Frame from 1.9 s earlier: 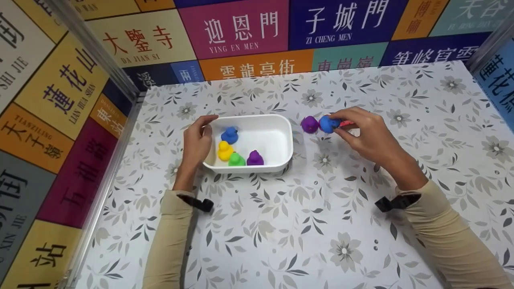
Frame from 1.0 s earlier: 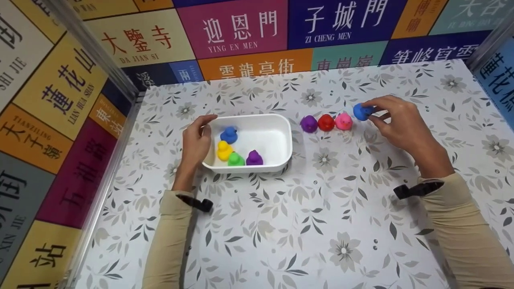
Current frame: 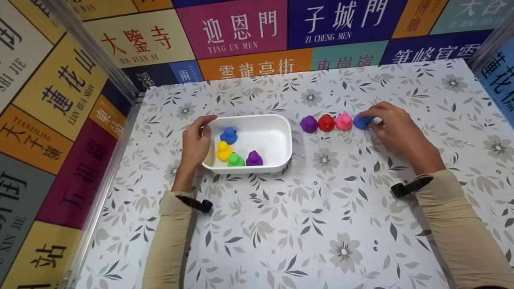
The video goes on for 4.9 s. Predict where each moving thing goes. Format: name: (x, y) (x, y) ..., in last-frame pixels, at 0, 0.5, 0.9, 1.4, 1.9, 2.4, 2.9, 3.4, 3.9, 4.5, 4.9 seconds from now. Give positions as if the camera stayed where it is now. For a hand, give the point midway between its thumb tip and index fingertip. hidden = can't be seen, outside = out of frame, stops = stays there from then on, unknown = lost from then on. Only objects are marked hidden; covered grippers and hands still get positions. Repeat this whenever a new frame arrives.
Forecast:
right hand: (369, 118) (368, 118) (369, 111) (355, 105) (324, 113) (295, 124) (271, 138) (255, 150) (256, 154) (256, 152) (256, 145)

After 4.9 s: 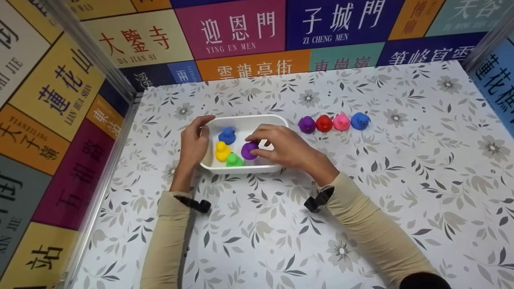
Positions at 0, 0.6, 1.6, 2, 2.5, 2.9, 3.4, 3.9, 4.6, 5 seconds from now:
purple rubber duck: (250, 150) (257, 149) (285, 139) (295, 137) (306, 136) (309, 136) (310, 141) stops
right hand: (254, 145) (264, 145) (292, 137) (302, 135) (310, 131) (314, 130) (316, 136) (314, 137) (313, 135) (314, 128)

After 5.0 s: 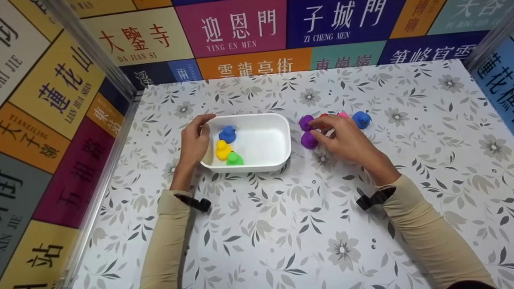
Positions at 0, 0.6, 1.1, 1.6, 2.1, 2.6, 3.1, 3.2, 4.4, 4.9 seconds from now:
green rubber duck: (234, 160) (234, 160) (234, 160) (234, 160) (232, 161) (235, 158) (237, 151) (238, 150) (266, 139) (285, 135)
right hand: (314, 127) (287, 130) (254, 150) (240, 151) (235, 154) (241, 150) (242, 144) (242, 144) (271, 138) (292, 133)

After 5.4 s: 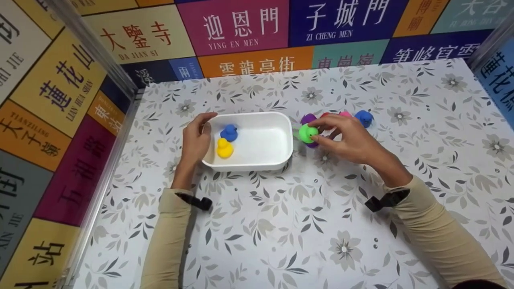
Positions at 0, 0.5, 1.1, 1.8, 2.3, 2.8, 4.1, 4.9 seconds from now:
green rubber duck: (308, 134) (327, 130) (329, 138) stops
right hand: (315, 129) (335, 125) (337, 134) (335, 134) (335, 133) (340, 118) (238, 145) (228, 145)

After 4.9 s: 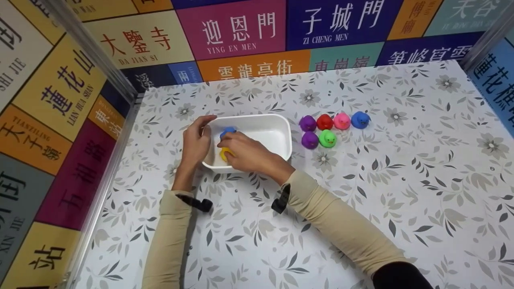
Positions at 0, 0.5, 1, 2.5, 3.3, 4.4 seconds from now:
yellow rubber duck: (225, 153) (232, 152) (237, 145) (286, 131) (325, 130) (345, 138)
right hand: (228, 147) (241, 145) (243, 140) (291, 123) (332, 124) (352, 133)

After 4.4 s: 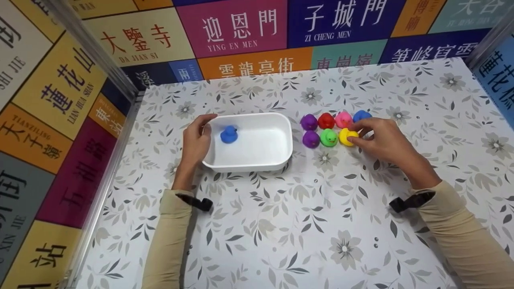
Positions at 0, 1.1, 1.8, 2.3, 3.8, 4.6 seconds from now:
right hand: (353, 132) (352, 124) (328, 110) (279, 125) (236, 133) (240, 128)

